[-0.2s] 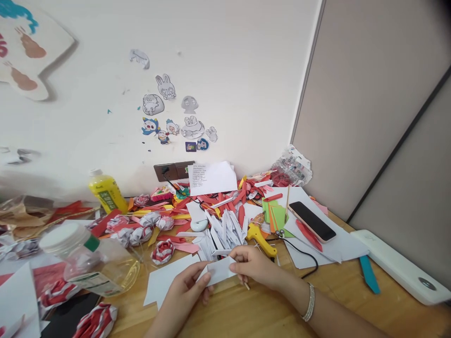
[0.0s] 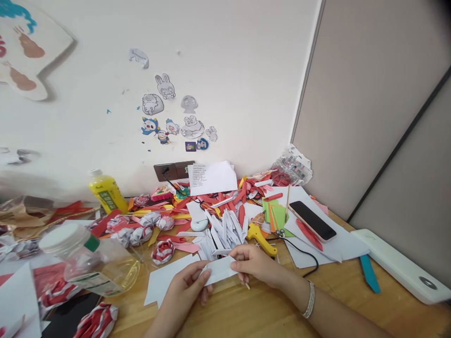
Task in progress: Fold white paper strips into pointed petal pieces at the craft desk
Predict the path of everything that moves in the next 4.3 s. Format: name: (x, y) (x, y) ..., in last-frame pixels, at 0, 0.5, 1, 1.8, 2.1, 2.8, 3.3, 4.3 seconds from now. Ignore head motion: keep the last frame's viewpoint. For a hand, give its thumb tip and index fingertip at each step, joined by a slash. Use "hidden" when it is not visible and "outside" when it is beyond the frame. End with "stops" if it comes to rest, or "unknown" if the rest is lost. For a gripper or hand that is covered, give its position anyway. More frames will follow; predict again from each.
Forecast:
white paper strip: (219, 269) (217, 273) (220, 276) (221, 279) (222, 281) (223, 282) (219, 277) (217, 273)
left hand: (213, 268)/(216, 265) (210, 266)/(215, 270) (218, 273)/(216, 279) (222, 278)/(222, 290) (223, 280)/(223, 295) (220, 279)/(221, 289) (221, 278)/(222, 288) (224, 277)/(226, 294)
right hand: (229, 266)/(228, 263) (229, 265)/(224, 266) (228, 267)/(227, 274) (223, 278)/(220, 280) (225, 279)/(224, 282) (229, 272)/(223, 280) (226, 279)/(220, 277) (225, 269)/(223, 272)

